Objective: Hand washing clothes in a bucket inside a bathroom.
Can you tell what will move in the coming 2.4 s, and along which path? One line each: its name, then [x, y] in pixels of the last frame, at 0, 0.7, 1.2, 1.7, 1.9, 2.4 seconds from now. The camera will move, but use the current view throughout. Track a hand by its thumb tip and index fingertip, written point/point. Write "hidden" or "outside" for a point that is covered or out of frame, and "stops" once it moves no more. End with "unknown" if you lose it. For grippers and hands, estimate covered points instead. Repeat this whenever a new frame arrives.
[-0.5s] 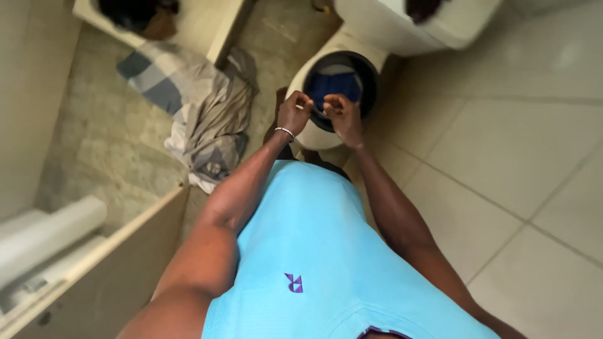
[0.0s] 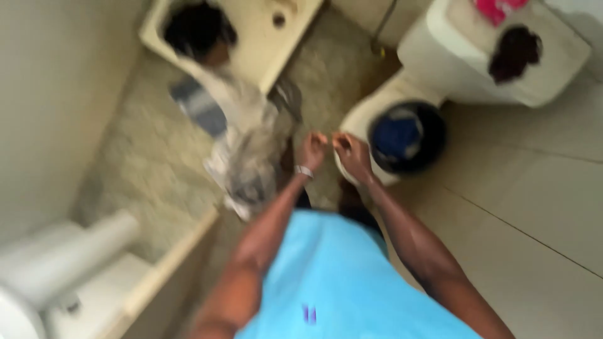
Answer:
small light grey cloth: [287, 96] [287, 96] [305, 80] [305, 89] [317, 96] [373, 120]
left hand: [326, 135]/[322, 135] [300, 84]/[298, 82] [307, 92]/[301, 84] [305, 98]/[303, 92] [317, 107]/[314, 101] [372, 135]/[367, 131]
right hand: [334, 138]/[335, 133] [312, 83]/[313, 83] [304, 89]/[311, 87] [307, 98]/[311, 92] [315, 114]/[324, 99] [365, 135]/[375, 130]

